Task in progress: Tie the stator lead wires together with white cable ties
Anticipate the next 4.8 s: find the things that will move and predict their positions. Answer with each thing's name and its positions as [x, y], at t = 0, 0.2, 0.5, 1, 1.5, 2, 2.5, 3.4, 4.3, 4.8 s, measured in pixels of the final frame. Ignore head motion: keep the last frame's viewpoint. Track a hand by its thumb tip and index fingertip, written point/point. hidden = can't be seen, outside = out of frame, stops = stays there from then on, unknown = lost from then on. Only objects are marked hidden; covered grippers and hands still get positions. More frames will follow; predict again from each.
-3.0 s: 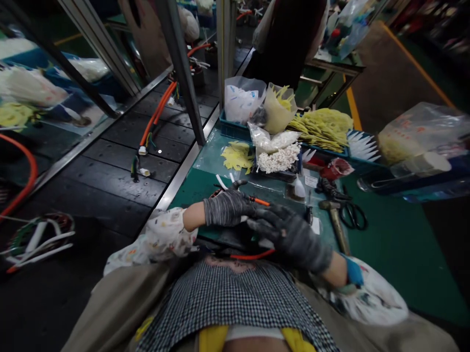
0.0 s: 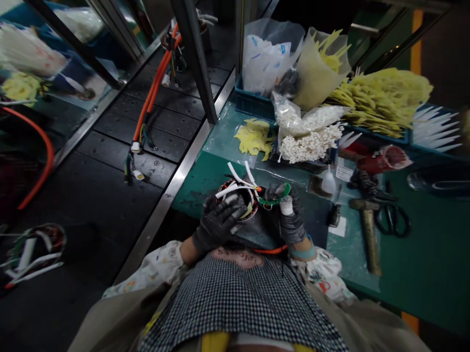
stator with white leads and orange cable: [239, 200] [239, 199] [236, 198] [233, 199] [242, 209] [244, 212] [252, 220] [266, 214] [269, 211] [253, 196]
left hand: [237, 219]/[246, 211] [240, 219]/[249, 212] [232, 220]/[239, 222] [231, 203]/[237, 175] [238, 236]/[247, 192] [241, 230]/[247, 197] [246, 234]/[263, 209] [267, 228]/[267, 192] [264, 229]/[272, 197] [250, 210]/[255, 176]

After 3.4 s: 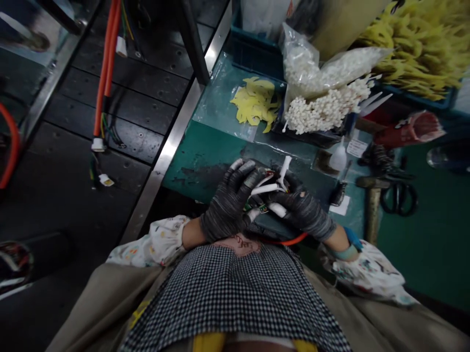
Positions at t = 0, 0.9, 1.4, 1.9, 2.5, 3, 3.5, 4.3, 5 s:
stator with white leads and orange cable: [264, 194] [267, 190] [250, 175] [246, 169] [242, 171] [243, 171] [245, 173] [240, 174] [240, 168]
white cable tie: hidden hidden hidden hidden hidden [278, 195] [244, 186] hidden hidden
left hand: [264, 209]/[266, 170] [260, 209]/[272, 175] [246, 190]/[253, 150] [248, 195]/[250, 181] [230, 194]/[243, 186] [234, 195]/[245, 185] [239, 187]/[246, 183] [242, 183]/[253, 179] [242, 180]/[243, 185]
right hand: [269, 201]/[263, 198] [267, 205]/[255, 198] [255, 186]/[247, 182] [270, 159]/[270, 147] [332, 141]/[321, 137] [298, 196]/[292, 193] [247, 199]/[244, 192] [241, 188]/[237, 183] [238, 181]/[234, 176]

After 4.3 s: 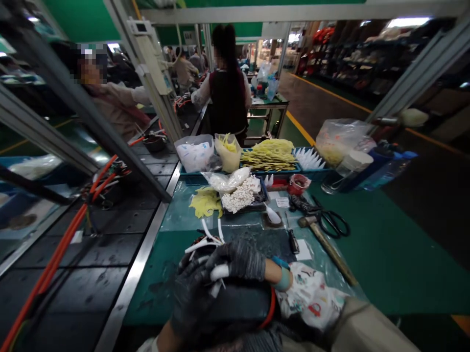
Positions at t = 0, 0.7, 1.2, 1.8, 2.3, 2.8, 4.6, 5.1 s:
stator with white leads and orange cable: [206, 262] [206, 256] [209, 257] [209, 262] [208, 260] [213, 255] [210, 256] [209, 257]
left hand: [212, 271]/[219, 262] [211, 268]/[213, 273] [215, 268]/[216, 272] [220, 273]/[216, 275] [219, 278]/[220, 270] [215, 280]/[218, 272] [214, 280]/[206, 276] [215, 280]/[206, 276]
right hand: [206, 277]/[205, 274] [208, 270]/[203, 267] [213, 262]/[207, 261] [215, 261]/[209, 261] [223, 288]/[219, 294] [220, 236]/[218, 232] [238, 207]/[243, 209] unknown

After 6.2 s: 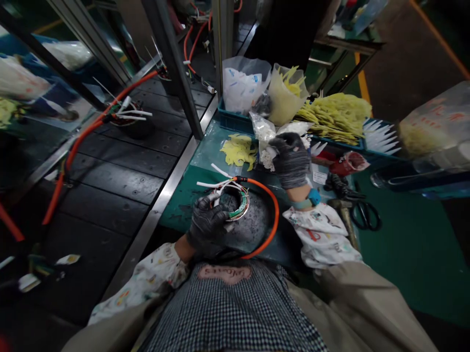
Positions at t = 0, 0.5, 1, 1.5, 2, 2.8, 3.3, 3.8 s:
white cable tie: hidden hidden hidden [249, 226] [234, 224] [235, 219] [234, 219] [234, 215]
right hand: [268, 144]/[268, 143] [301, 163]/[307, 150] [316, 163]/[319, 163] [270, 225]/[272, 229] [234, 214]/[237, 205] [231, 208]/[229, 206] [232, 207]/[228, 205] [231, 227]/[228, 227]

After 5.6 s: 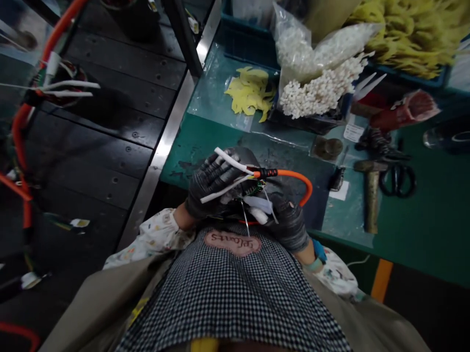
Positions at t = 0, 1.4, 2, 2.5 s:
stator with white leads and orange cable: [246, 184] [274, 165] [269, 163] [263, 161]
small translucent glue bottle: [260, 205] [298, 174] [354, 151] [342, 140]
white cable tie: [265, 195] hidden [295, 181] [283, 183]
white cable tie: [246, 219] [273, 203] [260, 202] [248, 203]
left hand: [239, 198]/[245, 171] [293, 150]/[283, 147] [280, 154]/[271, 139] [266, 175]/[263, 135]
right hand: [253, 207]/[256, 198] [286, 174]/[287, 168] [343, 157]/[339, 148] unknown

